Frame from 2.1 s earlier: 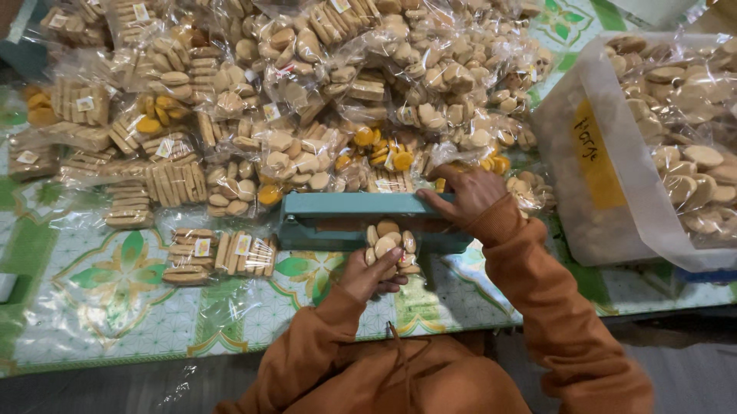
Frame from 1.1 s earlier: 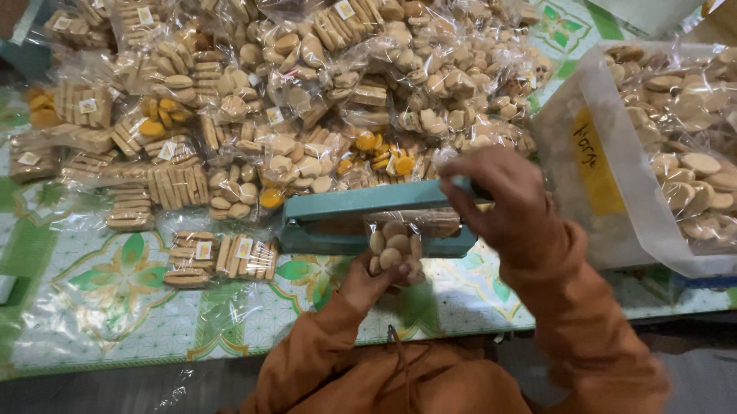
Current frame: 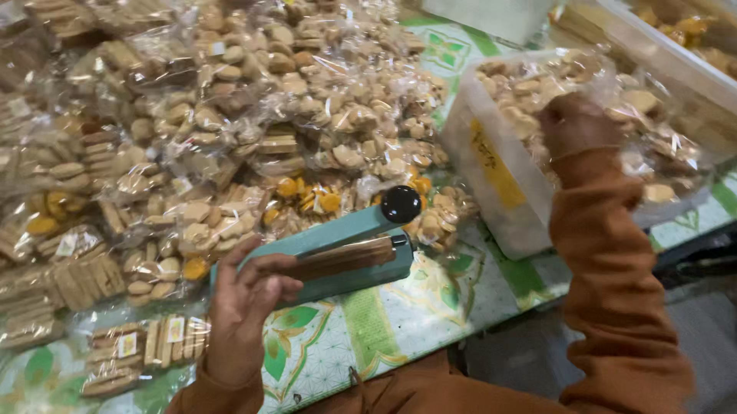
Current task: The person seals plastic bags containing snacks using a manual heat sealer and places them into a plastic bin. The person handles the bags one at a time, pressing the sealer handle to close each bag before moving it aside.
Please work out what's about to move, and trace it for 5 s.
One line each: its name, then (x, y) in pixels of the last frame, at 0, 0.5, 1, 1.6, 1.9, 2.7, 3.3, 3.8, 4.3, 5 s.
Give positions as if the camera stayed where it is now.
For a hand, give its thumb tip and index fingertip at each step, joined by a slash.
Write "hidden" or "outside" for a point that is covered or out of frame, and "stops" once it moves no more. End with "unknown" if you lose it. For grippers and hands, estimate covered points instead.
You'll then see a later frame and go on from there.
teal manual heat sealer: (317, 253) (317, 253) (317, 253) (317, 253) (298, 272) (299, 271) (297, 269) (299, 257) stops
clear bag of round cookies: (582, 98) (400, 322) (343, 318) (334, 291) (333, 291) (334, 289) (336, 289) (338, 299) (266, 141) hidden
left hand: (276, 281)/(260, 241) (377, 370)/(371, 288) (353, 341)/(340, 304) (337, 297)/(339, 287) (334, 294)/(340, 283) (334, 291)/(338, 288) (335, 291)/(337, 287) (354, 315)/(345, 288) (242, 219)/(253, 227) (303, 307)/(300, 265)
right hand: (540, 106)/(549, 110) (410, 259)/(421, 253) (370, 304)/(337, 294) (416, 148)/(403, 146) (319, 229)/(324, 224) (328, 228)/(336, 214) (324, 220)/(327, 207) (345, 276)/(355, 274) (481, 162)/(483, 164) (521, 38)/(517, 64)

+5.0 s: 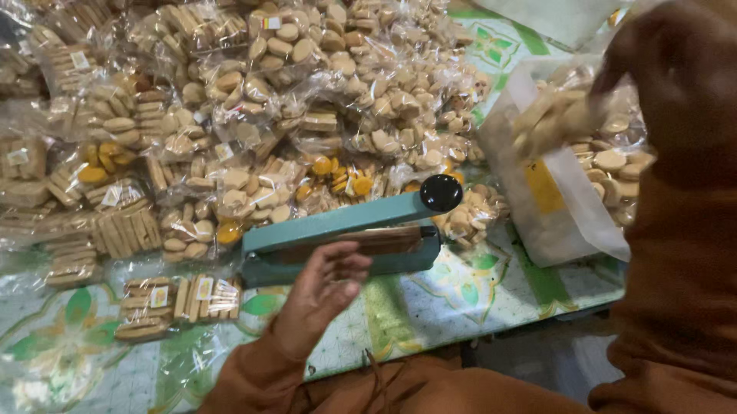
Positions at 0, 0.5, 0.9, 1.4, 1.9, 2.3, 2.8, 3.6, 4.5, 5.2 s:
clear bag of round cookies: (555, 121) (383, 333) (411, 360) (386, 327) (385, 309) (377, 272) (368, 268) (360, 272) (360, 267) (376, 309)
left hand: (354, 285)/(353, 245) (376, 296)/(377, 278) (383, 340)/(383, 306) (384, 332)/(392, 294) (372, 294)/(363, 285) (386, 283)/(371, 268) (374, 280)/(375, 270) (367, 278)/(364, 266) (369, 287)/(366, 271) (351, 253)/(356, 258)
right hand: (636, 45)/(624, 73) (405, 342)/(401, 336) (422, 347)/(427, 351) (414, 326)/(404, 318) (417, 288)/(422, 278) (388, 227)/(392, 216) (428, 183)/(431, 150) (389, 215)/(400, 207) (398, 195)/(400, 181) (467, 279)/(461, 273)

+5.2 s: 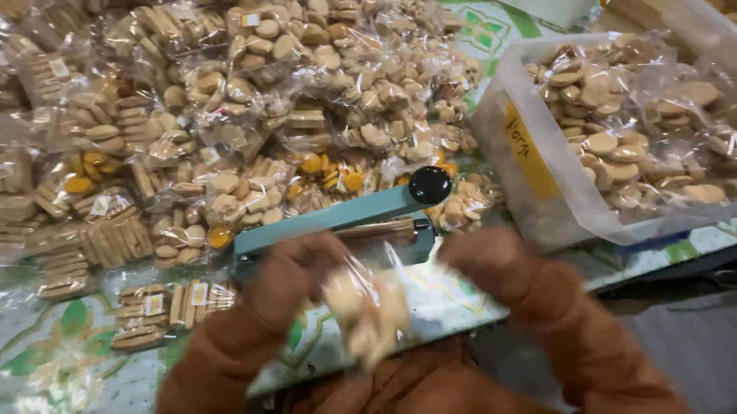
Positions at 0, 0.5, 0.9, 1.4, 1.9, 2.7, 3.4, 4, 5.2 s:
teal manual heat sealer: (336, 230) (336, 230) (336, 230) (336, 230) (336, 230) (336, 230) (335, 248) (336, 249) (332, 236)
clear bag of round cookies: hidden hidden (646, 74) (629, 78) (368, 283) (369, 269) (358, 270) (359, 270) (388, 325)
left hand: (340, 253)/(345, 258) (279, 245)/(271, 204) (294, 272)/(293, 246) (355, 294)/(345, 253) (345, 264)/(350, 262) (384, 279)/(384, 276) (361, 272)/(366, 270) (362, 272)/(367, 276) (377, 293)/(371, 280)
right hand: (455, 274)/(449, 269) (653, 69)/(660, 71) (639, 79)/(643, 80) (625, 185)/(625, 187) (390, 287)/(390, 243) (378, 222)/(376, 216) (376, 216)/(391, 201) (380, 213)/(391, 203) (401, 298)/(417, 293)

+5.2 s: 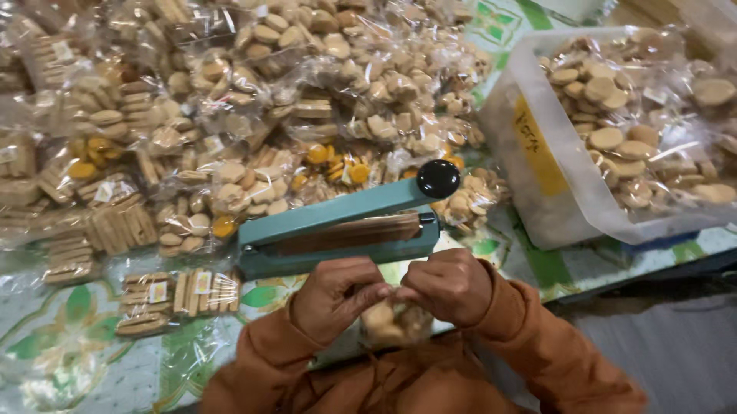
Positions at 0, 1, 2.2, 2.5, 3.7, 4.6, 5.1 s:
clear bag of round cookies: hidden (612, 126) (359, 278) (365, 286) (376, 255) (373, 264) (373, 263)
left hand: (383, 286)/(378, 273) (365, 268)/(358, 229) (347, 257)/(357, 252) (352, 259)/(361, 258) (380, 264)/(387, 262) (374, 265)/(381, 267) (375, 265)/(381, 266)
right hand: (408, 292)/(424, 288) (641, 111)/(658, 118) (391, 292)/(400, 281) (378, 307)/(380, 291) (445, 147)/(441, 134) (385, 210)/(406, 199) (387, 208)/(408, 199)

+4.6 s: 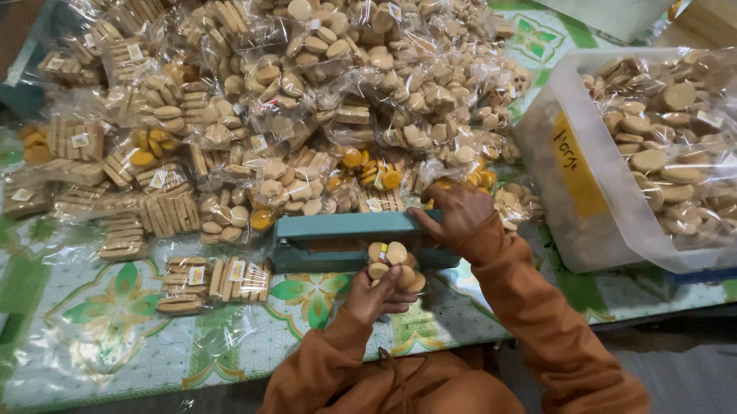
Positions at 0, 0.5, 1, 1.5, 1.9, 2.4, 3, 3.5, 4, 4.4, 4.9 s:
clear bag of round cookies: (394, 265) (393, 264) (393, 267) (415, 291) (364, 37) hidden hidden hidden hidden hidden hidden
clear bag of round cookies: hidden hidden hidden hidden hidden outside (615, 197) (396, 282) (391, 271) (385, 262) (383, 264)
left hand: (394, 266)/(401, 269) (395, 266)/(401, 268) (396, 272)/(395, 263) (403, 292)/(398, 261) (294, 156)/(294, 132) (318, 244)/(317, 215) (382, 290)/(374, 244) (410, 314)/(408, 277) (392, 279)/(398, 270) (384, 273)/(388, 267) (383, 269)/(388, 268)
right hand: (410, 212)/(431, 203) (412, 210)/(434, 203) (424, 190)/(431, 175) (425, 274)/(435, 275) (688, 185)/(694, 181) outside (645, 170)/(678, 170) (423, 293)/(414, 267) (423, 191)/(391, 201) (430, 178)/(418, 155) (399, 216)/(415, 201)

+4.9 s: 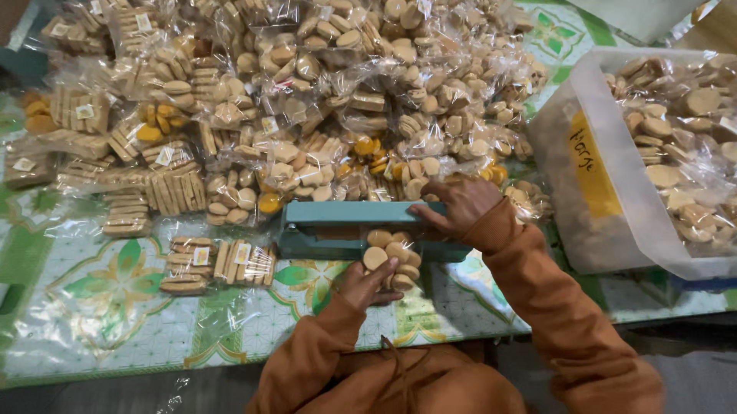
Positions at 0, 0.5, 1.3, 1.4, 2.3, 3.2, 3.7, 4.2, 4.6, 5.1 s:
clear bag of round cookies: (391, 258) (392, 257) (405, 277) (412, 284) hidden hidden hidden hidden hidden hidden
clear bag of round cookies: hidden hidden hidden hidden (718, 158) (421, 289) (406, 265) (407, 266) (400, 250) (401, 263)
left hand: (392, 262)/(396, 261) (392, 258)/(399, 261) (410, 285)/(416, 268) (415, 289)/(415, 265) (346, 223)/(342, 183) (414, 256)/(417, 257) (395, 257)/(383, 252) (378, 250)/(374, 250) (418, 265)/(406, 255) (406, 266)/(408, 267)
right hand: (414, 210)/(430, 196) (413, 212)/(432, 190) (434, 260)/(434, 223) (426, 263)/(445, 265) (730, 122)/(736, 126) (520, 255)/(493, 210) (434, 242)/(421, 237) (428, 241)/(422, 238) (410, 210)/(409, 195) (439, 197)/(440, 189)

